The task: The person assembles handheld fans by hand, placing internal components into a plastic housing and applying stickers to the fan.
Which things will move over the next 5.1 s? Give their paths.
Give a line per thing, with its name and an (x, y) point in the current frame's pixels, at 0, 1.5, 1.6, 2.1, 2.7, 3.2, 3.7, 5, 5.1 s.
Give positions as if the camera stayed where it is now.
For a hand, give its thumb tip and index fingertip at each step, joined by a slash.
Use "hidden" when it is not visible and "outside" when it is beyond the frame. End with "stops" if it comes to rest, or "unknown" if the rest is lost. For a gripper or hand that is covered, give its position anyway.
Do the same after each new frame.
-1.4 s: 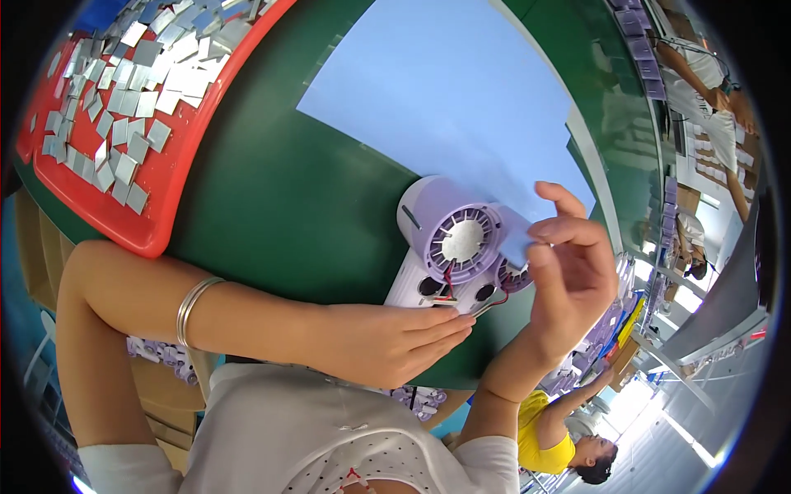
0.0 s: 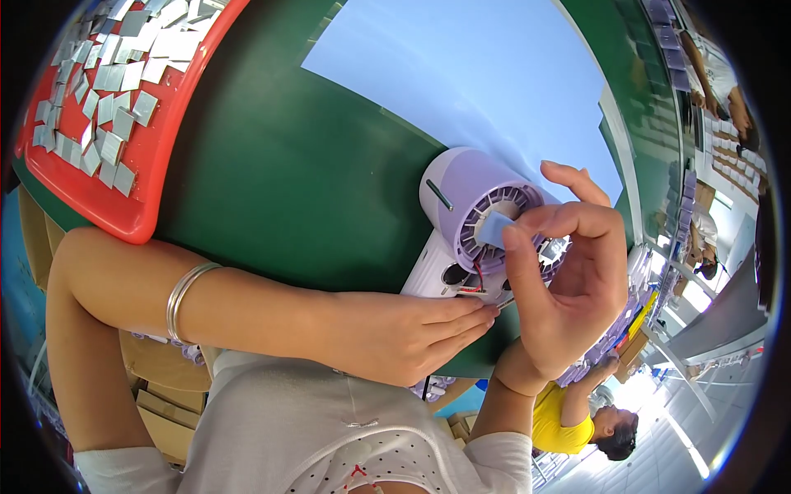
square metal plate: hidden hidden hidden hidden hidden hidden outside (550, 247) (547, 248)
right hand: (509, 227)/(533, 230) (597, 236)/(623, 201) (617, 251)/(638, 228) (594, 239)/(612, 229) (556, 240)/(580, 233) (555, 242)/(577, 235) (594, 262)/(619, 258) (533, 256)/(555, 241) (532, 259)/(554, 243)

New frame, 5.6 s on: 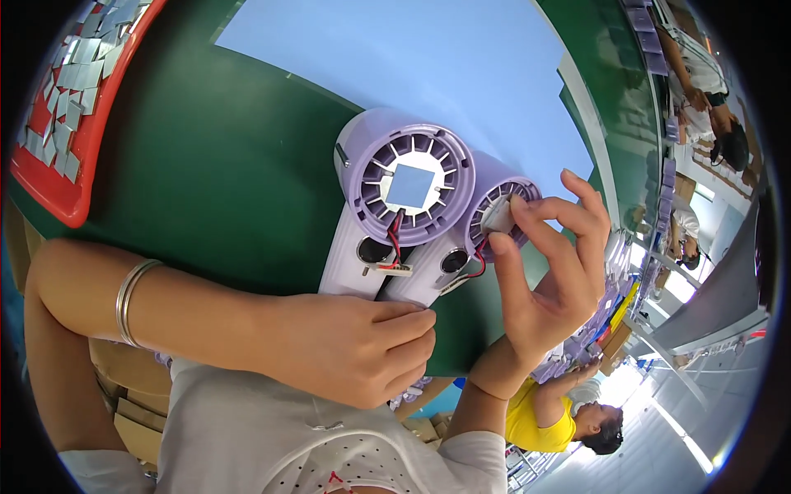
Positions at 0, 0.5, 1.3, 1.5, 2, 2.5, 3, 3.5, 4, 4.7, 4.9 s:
purple handheld fan: (389, 222) (389, 222) (389, 222) (389, 222) (389, 222) (389, 222) (389, 222) (382, 248) (386, 248) (375, 237) (375, 237)
purple handheld fan: (468, 242) (468, 242) (468, 242) (468, 242) (468, 242) (468, 242) (468, 242) (461, 258) (461, 262) stops
square metal plate: (499, 216) (493, 241) stops
square metal plate: hidden (465, 382) (490, 238) (482, 243) (476, 207) (446, 207) (420, 209) (398, 210) stops
left hand: (391, 349)/(397, 338) (428, 388)/(449, 377) (438, 240)/(461, 199) (431, 223)/(472, 166) (388, 175)/(485, 81) (358, 239)/(450, 166) (344, 241)/(453, 165) (344, 251)/(448, 158) (337, 241)/(448, 153) (357, 351)/(410, 337) (356, 350)/(405, 335)
right hand: (485, 233)/(509, 212) (534, 284)/(587, 241) (464, 265)/(505, 213) (451, 277)/(501, 223) (464, 226)/(496, 188) (440, 218)/(455, 183) (427, 236)/(461, 197) (449, 254)/(520, 188) (418, 278)/(508, 184) (553, 98)/(571, 84) (537, 93)/(555, 84)

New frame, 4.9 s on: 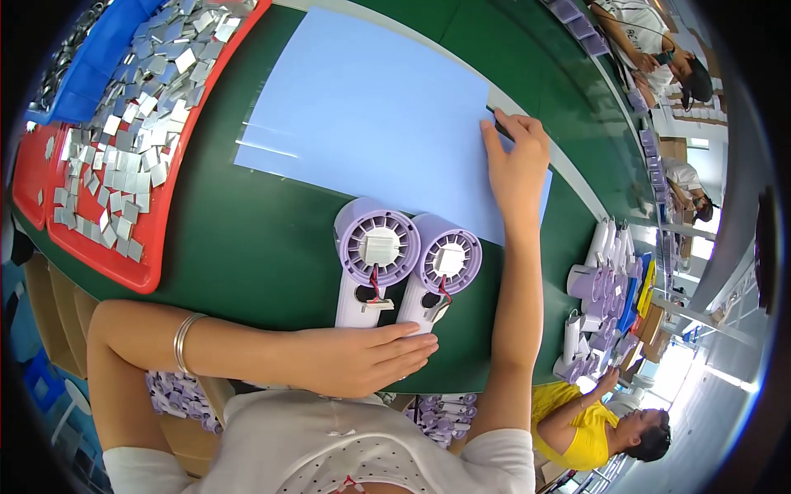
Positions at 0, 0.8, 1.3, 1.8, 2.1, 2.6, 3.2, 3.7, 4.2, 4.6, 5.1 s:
small blue square pad: hidden (490, 130) (479, 259) (451, 266) (446, 268) (442, 265) (454, 262) stops
right hand: (482, 128)/(496, 114) (499, 131)/(500, 128) (486, 263)/(503, 249) (463, 269)/(487, 262) (461, 273)/(485, 269) (460, 264)/(483, 270) (474, 263)/(495, 264) (469, 262)/(497, 266) (472, 263)/(498, 269) (506, 152)/(521, 126) (485, 93)/(498, 85)

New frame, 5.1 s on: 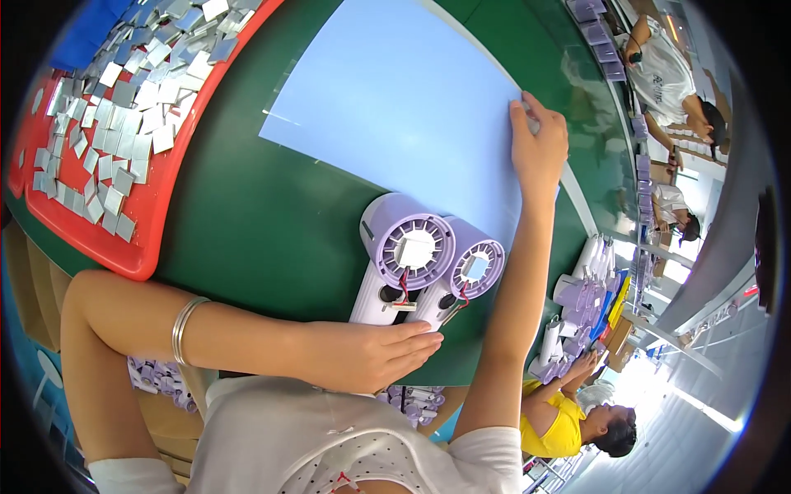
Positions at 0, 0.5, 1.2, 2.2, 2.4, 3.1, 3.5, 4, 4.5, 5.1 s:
small blue square pad: hidden hidden (551, 136) (424, 255) (425, 256) (428, 255) (426, 255) (426, 255) (416, 260) (422, 256)
right hand: (513, 104)/(523, 96) (511, 96)/(514, 97) (561, 141)/(564, 136) (430, 254)/(453, 248) (430, 254)/(458, 248) (442, 252)/(462, 243) (439, 252)/(457, 245) (440, 256)/(456, 251) (429, 264)/(451, 264) (437, 252)/(456, 252)

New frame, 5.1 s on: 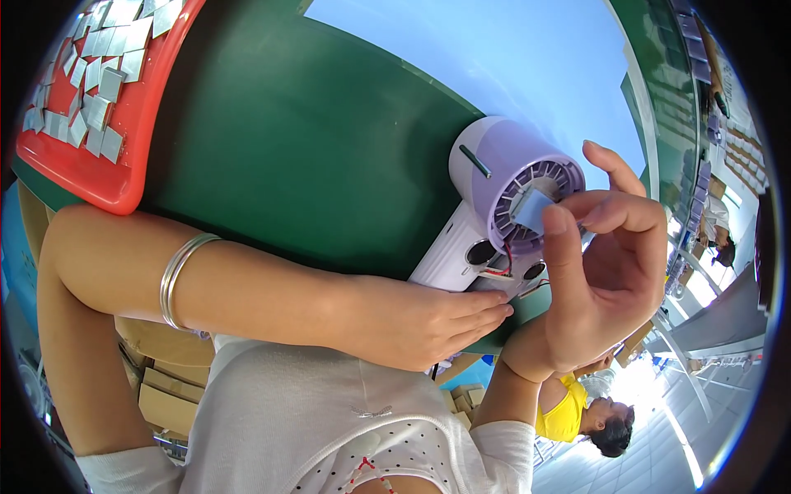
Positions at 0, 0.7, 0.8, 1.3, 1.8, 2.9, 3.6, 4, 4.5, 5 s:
white wired square chip: hidden hidden hidden (522, 275) (551, 300) (583, 291) (570, 280) (543, 245) (558, 218) (573, 245)
left hand: (438, 337)/(491, 317) (435, 335)/(486, 314) (436, 335)/(486, 315) (434, 332)/(478, 316) (434, 331)/(475, 313) (435, 335)/(482, 317) (465, 352)/(508, 341) (525, 257)/(528, 246) (536, 226)/(534, 219) (533, 252)/(531, 244)
right hand: (550, 210)/(582, 219) (538, 216)/(579, 203) (561, 232)/(602, 214) (511, 278)/(554, 268) (527, 297)/(568, 291) (558, 274)/(587, 280) (556, 273)/(582, 278) (534, 255)/(557, 252) (555, 230)/(575, 225) (553, 261)/(567, 257)

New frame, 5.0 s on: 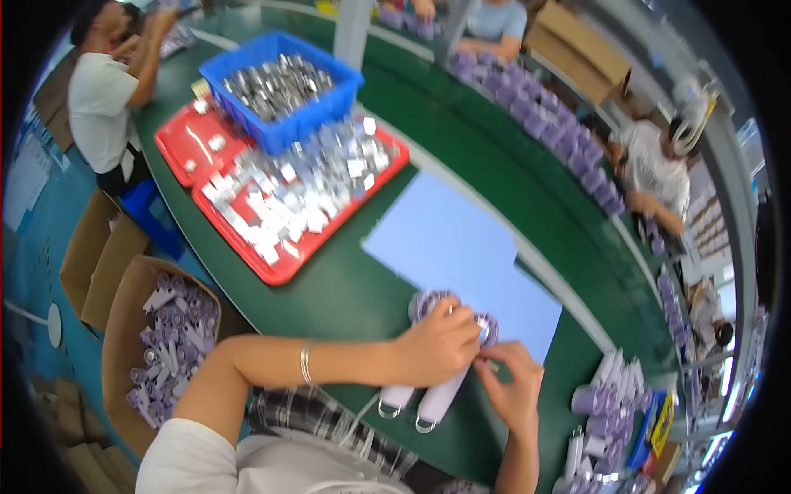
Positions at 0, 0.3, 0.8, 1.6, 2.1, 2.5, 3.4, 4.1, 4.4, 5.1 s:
white wired square chip: (494, 352) (500, 357) (504, 358) (509, 368) (502, 375) (497, 375) (499, 364) (500, 365) (457, 374) (475, 361)
left hand: (464, 359)/(460, 352) (466, 352)/(461, 349) (449, 371)/(462, 352) (418, 402)/(438, 389) (417, 406)/(434, 394) (418, 407)/(436, 395) (417, 410)/(438, 396) (421, 411)/(441, 395) (409, 408)/(424, 399) (407, 406)/(424, 393)
right hand: (481, 363)/(486, 355) (486, 357)/(490, 350) (490, 361)/(494, 351) (488, 374)/(501, 352) (484, 380)/(497, 364) (480, 386)/(489, 365) (482, 374)/(494, 349) (479, 370)/(492, 356) (462, 379)/(466, 367) (457, 372)/(476, 351)

